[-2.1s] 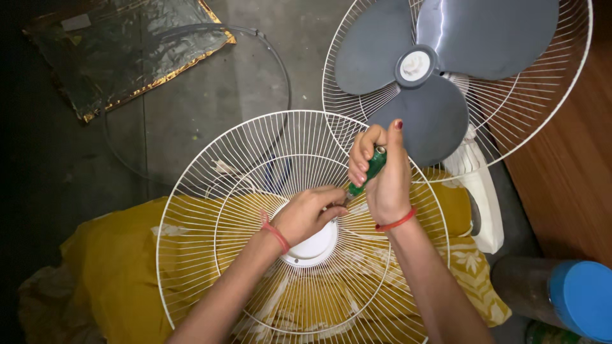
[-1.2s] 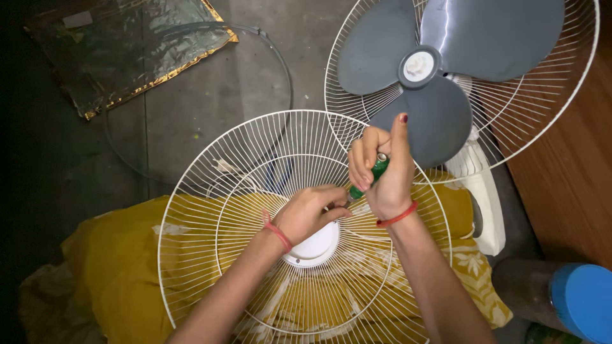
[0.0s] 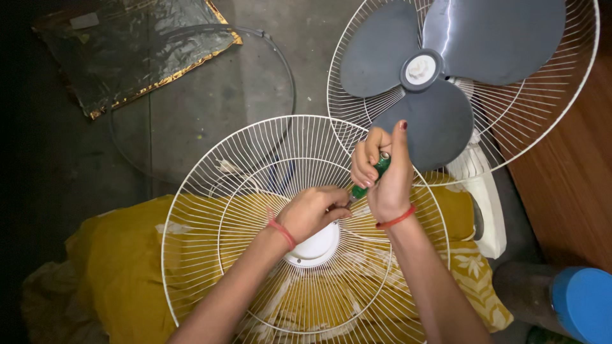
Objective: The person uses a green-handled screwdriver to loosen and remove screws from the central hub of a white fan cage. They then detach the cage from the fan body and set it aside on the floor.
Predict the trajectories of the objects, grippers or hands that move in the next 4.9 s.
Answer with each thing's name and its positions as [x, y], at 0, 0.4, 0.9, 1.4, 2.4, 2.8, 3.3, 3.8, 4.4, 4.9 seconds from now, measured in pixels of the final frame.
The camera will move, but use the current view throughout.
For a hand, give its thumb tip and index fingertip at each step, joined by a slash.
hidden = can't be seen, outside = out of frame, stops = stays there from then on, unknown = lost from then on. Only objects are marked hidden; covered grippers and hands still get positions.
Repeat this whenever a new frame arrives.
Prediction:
green-handled screwdriver: [366, 184] [364, 187] [359, 187] [359, 197] [283, 227] [290, 236] [299, 235] [283, 237] [297, 230] [303, 230]
left hand: [351, 216]/[342, 209] [346, 218]/[338, 209] [347, 216]/[348, 210] [346, 224]/[336, 215] [300, 255]/[293, 250] [303, 258]/[296, 250] [305, 257]/[296, 253] [301, 255]/[290, 253] [306, 259]/[309, 244] [307, 256]/[302, 250]
right hand: [405, 121]/[379, 160] [406, 133]/[375, 166] [406, 134]/[369, 159] [404, 136]/[372, 174] [357, 160]/[313, 153] [356, 159]/[312, 153] [322, 169]/[271, 195] [287, 172]/[278, 218] [291, 176]/[305, 227] [327, 180]/[308, 199]

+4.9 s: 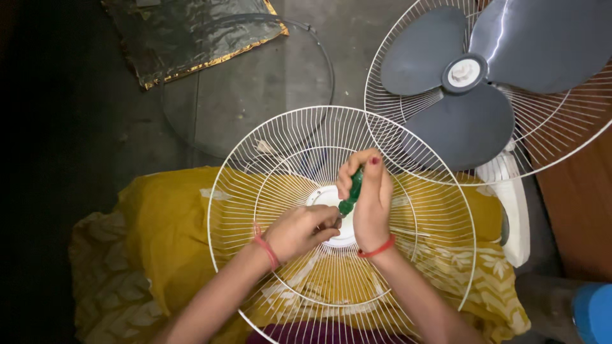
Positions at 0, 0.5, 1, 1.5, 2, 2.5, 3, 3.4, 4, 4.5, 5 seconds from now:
green-handled screwdriver: [350, 199] [364, 192] [234, 92] [184, 114] [210, 116] [215, 112] [215, 112] [215, 112] [215, 112] [215, 112] [190, 109]
white wire front fan cage: [338, 218] [338, 218] [338, 218] [337, 215] [332, 203] [332, 199] [388, 124] [420, 105] [471, 72] [471, 60] outside
left hand: [337, 235]/[333, 228] [335, 231]/[336, 222] [250, 152]/[256, 147] [186, 139]/[191, 141] [212, 142]/[199, 135] [212, 136]/[202, 129] [229, 136]/[248, 137] [274, 120]/[298, 119] [348, 67]/[359, 74] [334, 60]/[352, 70] [249, 90]/[237, 80]
right hand: [376, 157]/[352, 175] [379, 170]/[379, 153] [400, 178]/[411, 147] [365, 272]/[357, 258] [371, 300]/[366, 291] [390, 279]/[390, 282] outside outside outside outside [412, 97]/[424, 62]

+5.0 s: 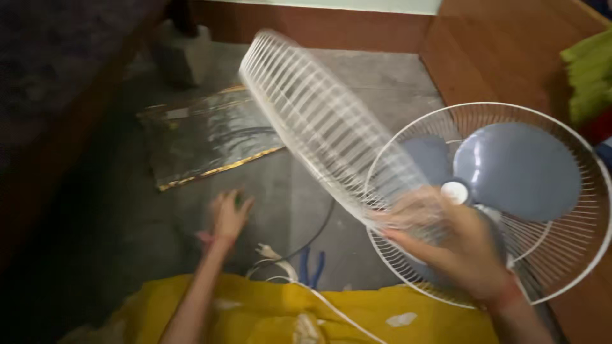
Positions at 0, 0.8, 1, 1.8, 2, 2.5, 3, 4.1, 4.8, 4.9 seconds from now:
green-handled screwdriver: [195, 223] [162, 217] [163, 221] stops
white wire front fan cage: [339, 143] [291, 142] [303, 142] [290, 152] stops
blue-handled pliers: [311, 268] [311, 268] [311, 268] [311, 268] [311, 268] [311, 268] [311, 268] [360, 262] [245, 272] [249, 266]
left hand: [251, 203]/[240, 194] [182, 233]/[182, 236] [187, 232]/[173, 231] [261, 253]/[251, 247] [271, 277]/[264, 254] [269, 272]/[259, 268] [255, 278]/[250, 266] [267, 272]/[265, 264] [239, 244]/[244, 243] [243, 238]/[245, 240]
right hand: [398, 243]/[404, 214] [308, 195]/[307, 183] [313, 190]/[311, 183] [318, 252]/[304, 240] [317, 252]/[310, 247] [314, 259]/[318, 250] [354, 244]/[358, 219] [381, 265]/[374, 249] [264, 268]/[265, 247] [279, 236]/[282, 211]

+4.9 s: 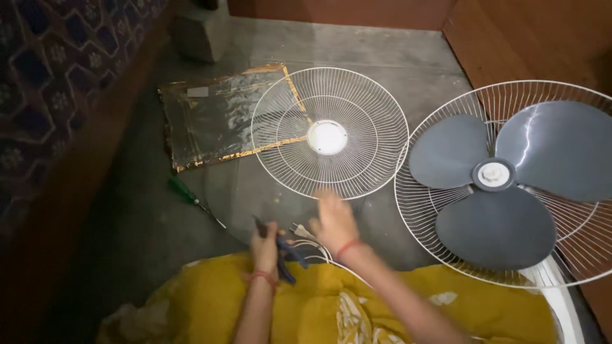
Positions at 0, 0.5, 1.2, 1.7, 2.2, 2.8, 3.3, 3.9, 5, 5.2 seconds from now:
white wire front fan cage: [328, 136] [329, 160] [376, 217] [380, 220] [360, 218] [395, 153] [403, 184] [370, 217] [390, 227] [387, 228]
blue-handled pliers: [280, 250] [281, 240] [347, 227] [341, 219] [236, 231] [243, 225] [249, 220] stops
left hand: [274, 222]/[275, 225] [281, 232]/[283, 233] [345, 239]/[347, 215] [343, 229]/[342, 210] [247, 225]/[232, 222] [284, 208]/[266, 196] [285, 189]/[280, 188] [320, 212]/[304, 198] [420, 250]/[371, 200] [413, 232]/[369, 189]
right hand: [314, 221]/[317, 196] [355, 221]/[350, 212] [400, 296]/[387, 280] [396, 296]/[386, 282] [382, 297]/[374, 284] [499, 120]/[484, 117] [536, 194]/[529, 206] [495, 218]/[486, 238] [490, 228]/[477, 246] [491, 228]/[479, 247]

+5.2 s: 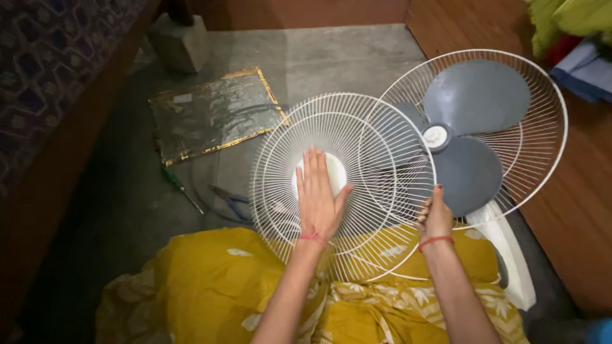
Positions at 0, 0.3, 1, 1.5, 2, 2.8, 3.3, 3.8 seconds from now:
green-handled screwdriver: [181, 188] [181, 188] [181, 188] [181, 188] [181, 188] [144, 162] [257, 159] [287, 187]
white wire front fan cage: [335, 183] [342, 167] [331, 233] [345, 234] [346, 240] [350, 255] [340, 254] [335, 251]
left hand: [353, 183]/[316, 151] [319, 162]/[293, 146] [227, 222]/[242, 207] [235, 232]/[250, 215] [205, 186]/[214, 189] [152, 162]/[143, 160] [278, 142]/[275, 171] [300, 170]/[297, 192]
right hand: [439, 185]/[430, 202] [458, 169]/[444, 187] [391, 290]/[391, 272] [324, 255]/[329, 217] [330, 250]/[337, 226] [333, 259]/[337, 236] [340, 245]/[342, 233] [348, 240]/[347, 230]

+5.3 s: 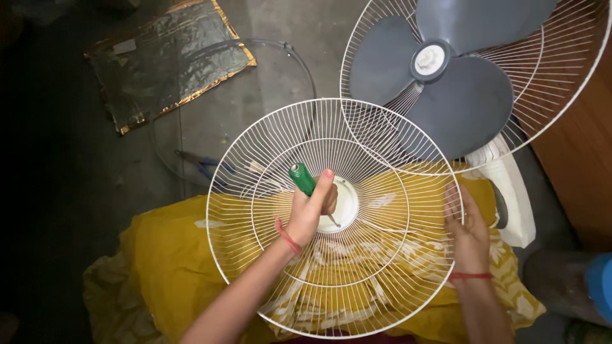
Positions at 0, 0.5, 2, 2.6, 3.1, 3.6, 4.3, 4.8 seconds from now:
green-handled screwdriver: [311, 189] [316, 190] [337, 187] [337, 180] [339, 172] [339, 187] [329, 172] [327, 177]
left hand: [327, 172]/[320, 200] [333, 175]/[326, 202] [355, 207]/[358, 204] [352, 198]/[356, 194] [354, 193]/[355, 183] [349, 212]/[336, 210] [339, 212]/[334, 213] [340, 212]/[336, 211]
right hand: [446, 225]/[456, 183] [444, 225]/[454, 183] [326, 140]/[340, 176] [324, 140]/[336, 172] [313, 142]/[339, 169] [321, 131]/[340, 163] [328, 119]/[303, 133] [316, 132]/[309, 153]

